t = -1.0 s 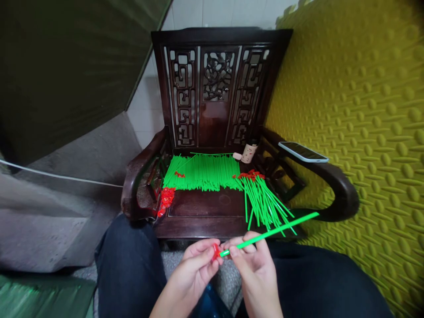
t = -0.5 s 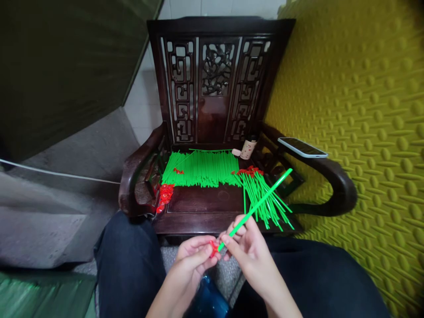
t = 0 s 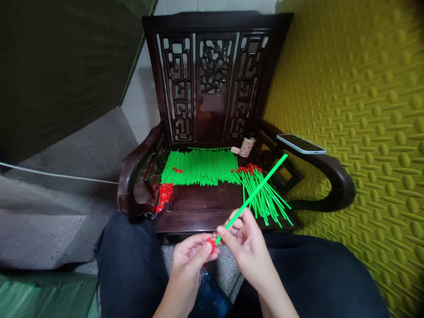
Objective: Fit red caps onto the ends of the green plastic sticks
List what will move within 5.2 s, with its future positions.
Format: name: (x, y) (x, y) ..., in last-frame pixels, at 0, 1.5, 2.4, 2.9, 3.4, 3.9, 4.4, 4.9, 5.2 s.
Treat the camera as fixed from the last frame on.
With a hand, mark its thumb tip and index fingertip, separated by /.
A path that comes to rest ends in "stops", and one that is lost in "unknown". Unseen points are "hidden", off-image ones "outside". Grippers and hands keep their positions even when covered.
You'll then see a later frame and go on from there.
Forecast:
green plastic stick: (252, 197) (237, 203) (219, 204) (210, 202) (248, 203) (258, 217) (289, 272) (273, 281) (267, 284)
red cap: (212, 245) (214, 221) hidden hidden (218, 214) (209, 216) (213, 223) (213, 229) (213, 233)
left hand: (213, 243)/(211, 236) (205, 229)/(200, 218) (216, 214)/(218, 209) (213, 216)/(212, 208) (199, 217)/(201, 216) (210, 221)/(211, 218) (212, 230)/(217, 227) (212, 238)/(214, 236) (213, 240)/(217, 235)
right hand: (218, 228)/(229, 224) (217, 215)/(219, 215) (208, 216)/(208, 213) (208, 214)/(206, 213) (225, 206)/(222, 205) (218, 215)/(221, 213) (223, 232)/(226, 235) (223, 241)/(221, 243) (225, 251)/(225, 255)

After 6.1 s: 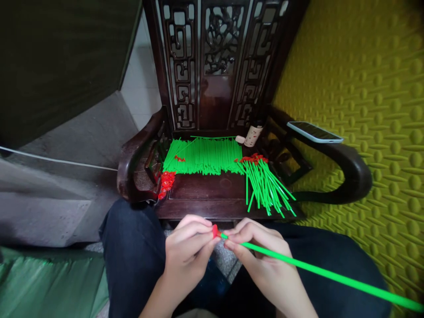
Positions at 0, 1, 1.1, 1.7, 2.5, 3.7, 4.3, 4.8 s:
green plastic stick: (308, 267) (261, 269) (259, 269) (244, 276) (252, 277) (252, 277) (242, 274) (203, 265)
red cap: (216, 231) (213, 221) (212, 220) (209, 225) (216, 225) (213, 224) (207, 217) (192, 204)
left hand: (216, 236)/(223, 239) (210, 234)/(215, 220) (209, 233)/(214, 220) (205, 232)/(213, 229) (216, 240)/(222, 226) (214, 232)/(215, 226) (208, 224)/(205, 215) (190, 209)/(190, 204)
right hand: (228, 240)/(232, 248) (226, 247)/(233, 240) (223, 244)/(229, 241) (218, 249)/(222, 261) (231, 252)/(229, 260) (226, 249)/(223, 253) (218, 248)/(223, 240) (211, 274)/(203, 252)

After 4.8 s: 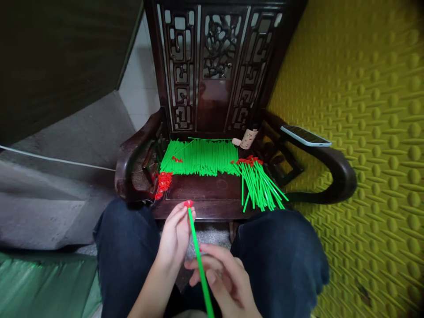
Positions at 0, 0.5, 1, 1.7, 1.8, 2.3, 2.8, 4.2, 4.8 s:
green plastic stick: (200, 263) (187, 241) (270, 156) (274, 184) (273, 182) hidden hidden hidden hidden
red cap: (189, 204) (169, 204) (262, 134) hidden hidden hidden hidden hidden hidden
green plastic stick: hidden hidden hidden hidden hidden hidden (203, 159) (246, 163) (258, 198)
red cap: hidden hidden hidden hidden hidden hidden hidden (189, 200) (205, 207)
left hand: (188, 209)/(187, 204) (171, 203)/(168, 198) (181, 204)/(178, 197) (201, 204)/(200, 201) (204, 200)/(203, 196) (204, 169)/(200, 168) (203, 175)/(207, 181) (190, 201)/(189, 201) (203, 205)/(206, 206)
right hand: (208, 271)/(200, 250) (189, 254)/(188, 253) (267, 172)/(270, 175) (269, 179)/(272, 178) (269, 180)/(273, 178) (211, 183)/(214, 178) (208, 177)/(215, 177) (208, 184)/(214, 186) (216, 207)/(221, 207)

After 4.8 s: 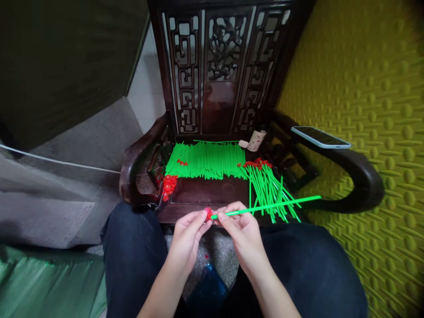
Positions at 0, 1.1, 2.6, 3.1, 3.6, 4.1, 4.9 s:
green plastic stick: (266, 207) (267, 199) (212, 194) (228, 211) (217, 194) (235, 202) (307, 291)
red cap: (209, 214) (213, 219) hidden hidden hidden (209, 215) (224, 230)
left hand: (207, 211)/(210, 212) (215, 225)/(219, 218) (207, 213)/(202, 201) (217, 215)/(224, 208) (215, 206)/(220, 202) (198, 215)/(199, 207) (225, 237)/(228, 234)
right hand: (220, 215)/(226, 214) (222, 210)/(229, 214) (208, 209)/(208, 212) (210, 213)/(211, 209) (208, 208)/(208, 205) (214, 208)/(213, 209) (236, 243)/(243, 245)

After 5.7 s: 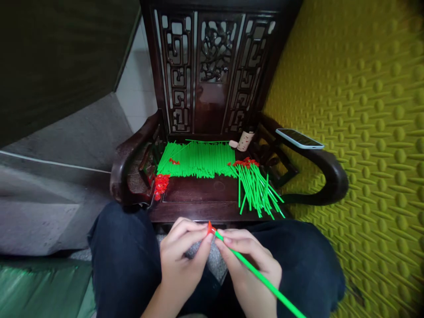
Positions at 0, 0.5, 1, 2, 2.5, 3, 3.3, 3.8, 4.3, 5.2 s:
green plastic stick: (259, 275) (251, 275) (270, 279) (250, 277) (274, 274) (231, 278) (256, 273) (242, 273) (229, 274) (225, 270)
red cap: (210, 228) (209, 229) (213, 236) (206, 230) (207, 229) (202, 227) (203, 225) (207, 224) (202, 224) (199, 218)
left hand: (208, 237)/(217, 232) (210, 236)/(214, 233) (207, 244)/(220, 242) (205, 237)/(211, 233) (203, 238)/(213, 231) (200, 233)/(204, 231) (202, 232)/(205, 229) (202, 234)/(213, 228) (200, 230)/(207, 225) (198, 222)/(204, 217)
right hand: (219, 244)/(221, 249) (223, 248)/(230, 246) (224, 249)/(238, 265) (217, 252)/(224, 248) (216, 243)/(221, 241) (215, 252)/(211, 253) (218, 244)/(218, 241) (218, 242)/(213, 248) (211, 251)/(204, 249) (213, 252)/(214, 239)

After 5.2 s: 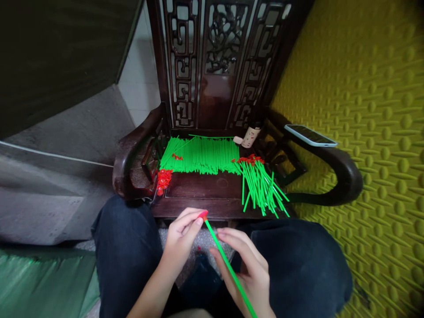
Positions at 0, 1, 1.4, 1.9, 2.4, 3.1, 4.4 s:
green plastic stick: (230, 269) (273, 168) (272, 183) hidden hidden hidden hidden
red cap: (203, 215) (266, 144) hidden hidden hidden hidden hidden
green plastic stick: hidden hidden hidden hidden (196, 155) (191, 163) (240, 168)
left hand: (202, 219)/(208, 214) (195, 208)/(192, 197) (198, 210)/(194, 202) (200, 195)/(199, 190) (201, 169)/(198, 164) (197, 182)/(196, 181) (170, 193)/(173, 188)
right hand: (217, 250)/(219, 237) (270, 176)/(273, 180) (265, 179)/(268, 177) (263, 179)/(267, 176) (263, 178)/(267, 175) (259, 177)/(262, 175) (214, 185)/(218, 189)

